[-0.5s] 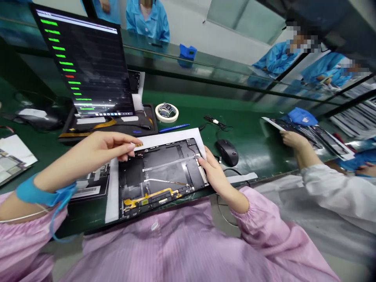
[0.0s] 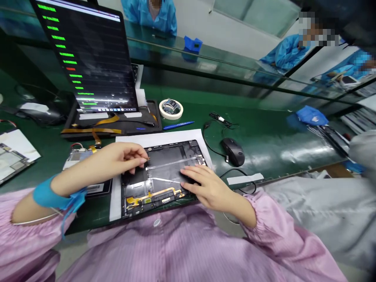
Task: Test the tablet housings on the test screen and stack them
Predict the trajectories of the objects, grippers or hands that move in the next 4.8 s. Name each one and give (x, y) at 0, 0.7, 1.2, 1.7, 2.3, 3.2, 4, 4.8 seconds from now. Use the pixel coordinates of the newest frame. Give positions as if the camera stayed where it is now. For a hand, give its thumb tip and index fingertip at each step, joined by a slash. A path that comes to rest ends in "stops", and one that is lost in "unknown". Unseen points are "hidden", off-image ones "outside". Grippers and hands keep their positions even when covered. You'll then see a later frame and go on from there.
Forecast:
orange flex ribbon cable: (141, 159) (141, 162) (141, 162) (142, 164) (144, 164) (142, 167) stops
black plug-in test cable: (233, 170) hidden hidden hidden hidden hidden (226, 176) (219, 164)
left hand: (148, 162)/(147, 162) (145, 165)/(145, 167) (141, 166)/(144, 167) (143, 166)/(147, 168) (146, 167)/(148, 169) (119, 101)/(112, 83) (175, 142)/(168, 144) (179, 146)/(173, 149)
right hand: (196, 188)/(181, 185) (157, 175)/(155, 176) (154, 166)/(154, 166) (154, 167)/(154, 167) (156, 164)/(153, 165) (159, 158)/(156, 161) (221, 184)/(216, 178) (214, 164)/(210, 164)

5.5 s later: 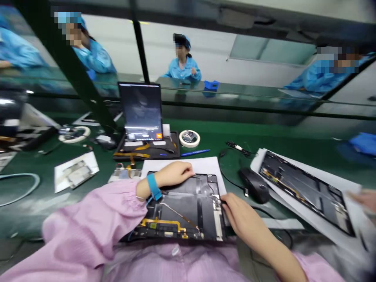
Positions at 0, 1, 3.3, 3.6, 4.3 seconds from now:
black tablet housing on white sheet: (304, 190) (304, 190) (293, 184) (294, 185) (322, 182)
black plug-in test cable: (227, 202) (225, 201) (243, 204) stops
small bundled black cable with white tag: (238, 148) (238, 148) (238, 148) (238, 148) (237, 160)
left hand: (190, 171)/(186, 174) (189, 172)/(184, 175) (218, 170)/(217, 163) (231, 152)/(233, 149) (235, 163)/(231, 161)
right hand: (220, 201)/(214, 200) (225, 200)/(219, 197) (326, 203)/(339, 214) (336, 204)/(343, 213) (363, 197)/(359, 193)

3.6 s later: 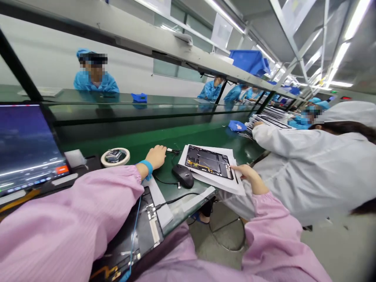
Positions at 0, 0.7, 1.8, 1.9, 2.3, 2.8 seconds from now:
black tablet housing on white sheet: (209, 163) (213, 156) (169, 144) (169, 145) (163, 145) (163, 145)
black plug-in test cable: (170, 201) (170, 201) (170, 201) (170, 201) (170, 201) (158, 199)
small bundled black cable with white tag: (170, 150) (170, 160) (175, 175) (176, 175) (168, 173) (168, 173)
left hand: (164, 155)/(166, 152) (167, 164)/(165, 163) (173, 184)/(172, 177) (175, 186)/(173, 175) outside/(29, 152) outside
right hand: (230, 165)/(234, 168) (232, 156)/(232, 154) (184, 135)/(184, 135) (185, 132)/(185, 132) (166, 197)/(156, 188) (151, 205)/(146, 199)

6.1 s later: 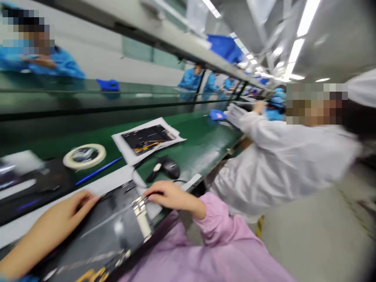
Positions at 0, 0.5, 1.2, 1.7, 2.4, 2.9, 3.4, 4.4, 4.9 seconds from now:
black plug-in test cable: (150, 195) (153, 194) (152, 195) (154, 192) (158, 190) (157, 190) (159, 189) (162, 191) (165, 178)
right hand: (150, 200)/(144, 199) (148, 199)/(144, 199) (150, 199)/(144, 203) (149, 197)/(144, 200) (150, 197)/(147, 192) (149, 199)/(146, 193) (149, 198)/(147, 193) (154, 193)/(152, 195) (156, 184)/(153, 183)

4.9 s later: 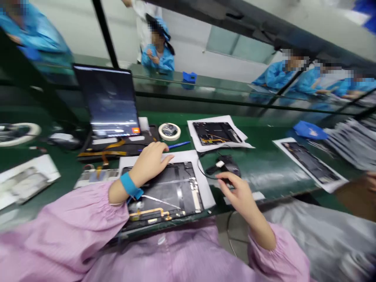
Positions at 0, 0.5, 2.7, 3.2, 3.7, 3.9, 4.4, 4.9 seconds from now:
black plug-in test cable: (225, 181) (214, 186) (228, 194) stops
left hand: (171, 152)/(166, 152) (135, 133)/(136, 133) unknown
right hand: (220, 182)/(216, 180) (215, 185)/(206, 184) (197, 242)/(194, 241) (198, 236)/(195, 236) (204, 232)/(200, 230) (215, 228)/(208, 224) (201, 195)/(196, 194) (201, 194)/(196, 192)

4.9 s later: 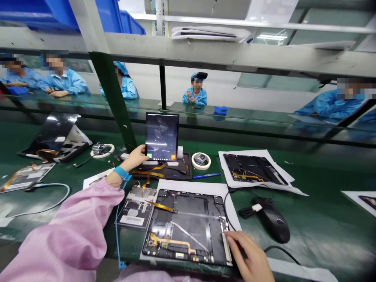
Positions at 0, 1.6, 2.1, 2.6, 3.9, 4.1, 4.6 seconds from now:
black plug-in test cable: (273, 248) (273, 248) (273, 248) (273, 248) (262, 246) (267, 251) hidden
black mouse cable with connector: (227, 215) hidden hidden (225, 212) (237, 212) (237, 212) (242, 222)
left hand: (151, 157)/(150, 148) (147, 152)/(151, 145) (157, 155)/(162, 145) (175, 163)/(177, 155) (206, 194)/(197, 198) stops

